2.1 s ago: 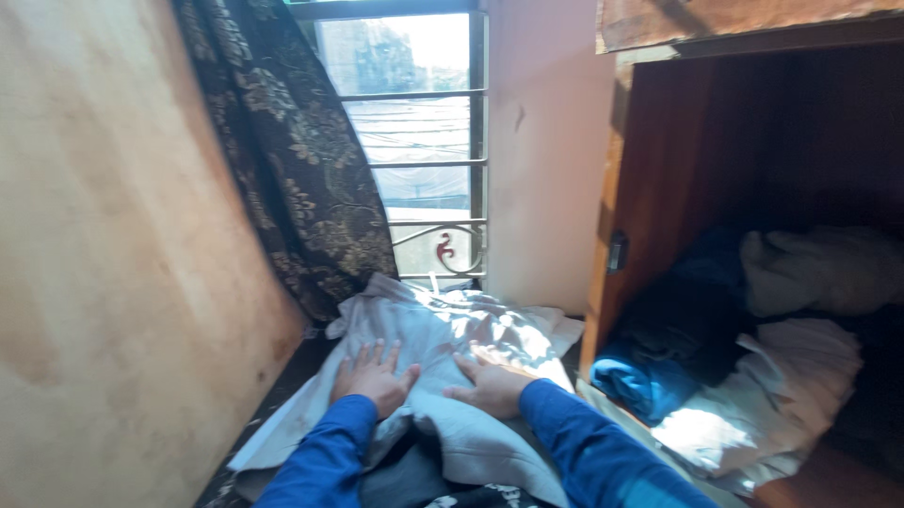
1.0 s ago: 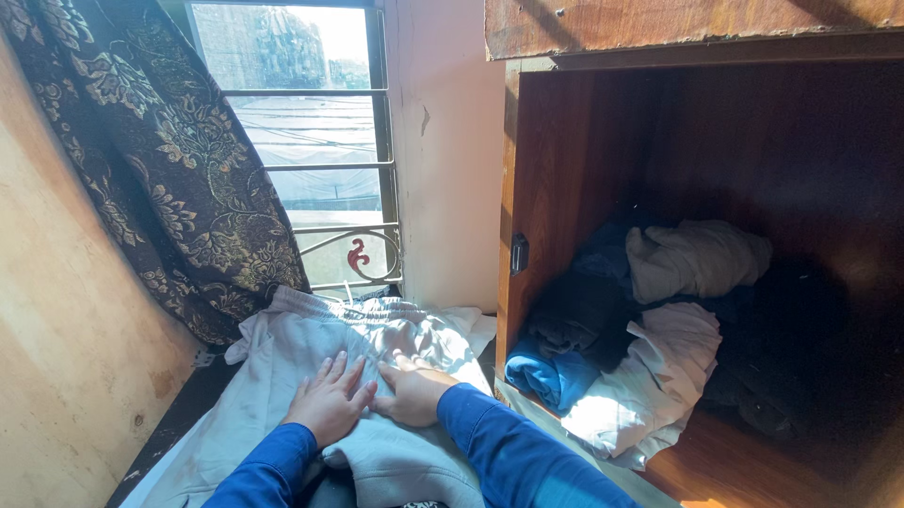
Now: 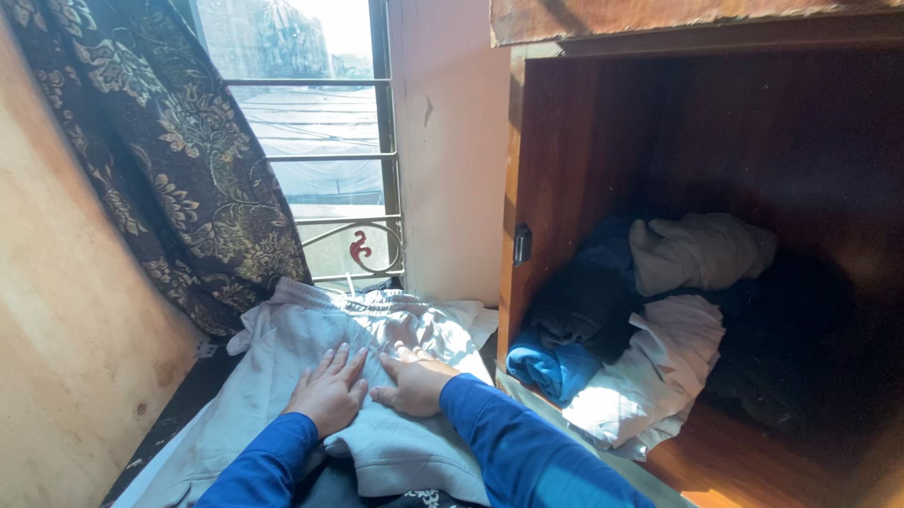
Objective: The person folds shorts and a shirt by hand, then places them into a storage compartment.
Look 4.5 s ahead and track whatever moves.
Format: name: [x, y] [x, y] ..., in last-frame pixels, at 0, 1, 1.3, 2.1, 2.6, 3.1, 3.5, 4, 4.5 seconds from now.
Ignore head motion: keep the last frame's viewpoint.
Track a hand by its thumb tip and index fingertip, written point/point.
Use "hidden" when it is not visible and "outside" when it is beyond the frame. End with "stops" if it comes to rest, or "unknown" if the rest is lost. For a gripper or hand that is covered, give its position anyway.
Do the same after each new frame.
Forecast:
gray-green pants with elastic waistband: [701, 251] [701, 251] [701, 251] [736, 242] [706, 247] [659, 269] [515, 281] [320, 329] [318, 359]
left hand: [363, 385]/[362, 349] [444, 368]/[438, 329] [486, 365]/[478, 322] [620, 338]/[616, 272] [596, 373]/[605, 308] [613, 294]/[568, 263] [471, 272]/[500, 263] [270, 323]/[270, 319] [211, 325]/[218, 334]
right hand: [371, 394]/[382, 352] [449, 382]/[453, 352] [491, 372]/[494, 328] [633, 248]/[690, 211] [679, 266]/[720, 237] [707, 269]/[739, 239] [528, 273]/[549, 238] [316, 306]/[316, 287] [386, 310]/[378, 307]

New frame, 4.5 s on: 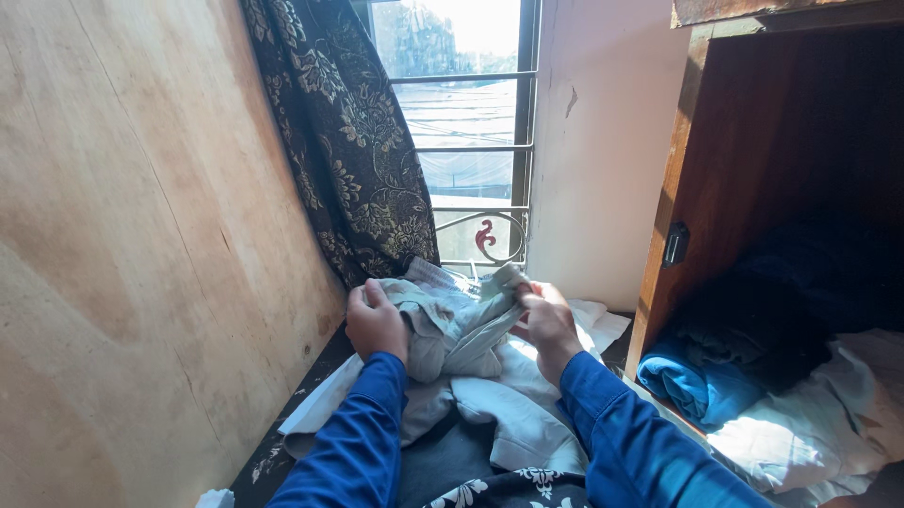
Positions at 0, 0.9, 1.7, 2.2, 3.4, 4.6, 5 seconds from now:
gray-green pants with elastic waistband: [449, 327] [464, 311] [439, 243] [486, 394] [463, 405] [459, 344] [456, 319]
left hand: [373, 280]/[374, 289] [469, 247]/[454, 224] [397, 165]/[394, 101] [403, 227]/[424, 258] [439, 289]/[442, 281] [329, 223]/[315, 197] [367, 231]/[295, 145]
right hand: [522, 289]/[513, 286] [472, 266]/[468, 264] [459, 327]/[448, 336] [492, 297]/[475, 284] [475, 360]/[500, 333] [572, 231]/[586, 224] [571, 201]/[586, 174]

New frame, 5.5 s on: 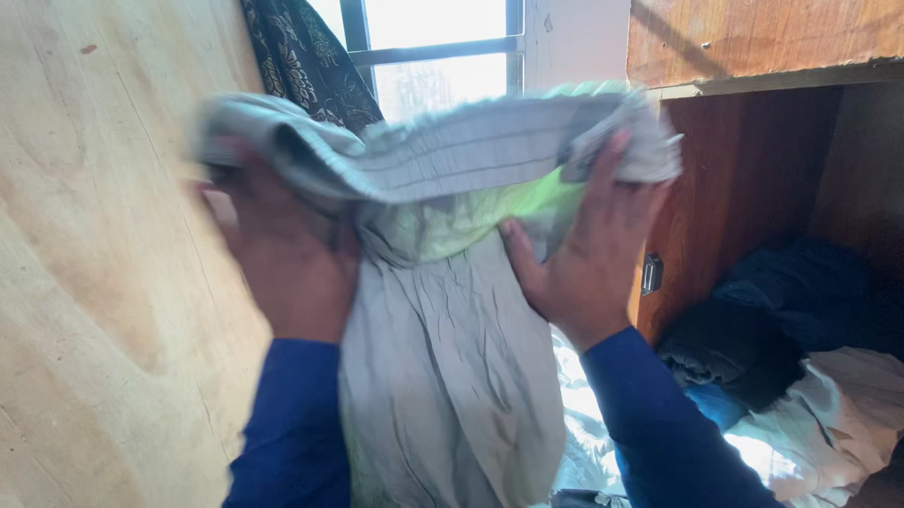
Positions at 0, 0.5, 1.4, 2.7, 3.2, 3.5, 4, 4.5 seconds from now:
gray-green pants with elastic waistband: [445, 303] [459, 414] [467, 414] stops
left hand: [361, 208]/[242, 156] [428, 374]/[407, 344] [482, 382]/[470, 350] [463, 394]/[444, 360] [464, 394]/[446, 360] unknown
right hand: [505, 229]/[621, 148] [511, 355]/[531, 364] [514, 377]/[518, 381] [475, 395]/[480, 364] [489, 425]/[464, 411] stops

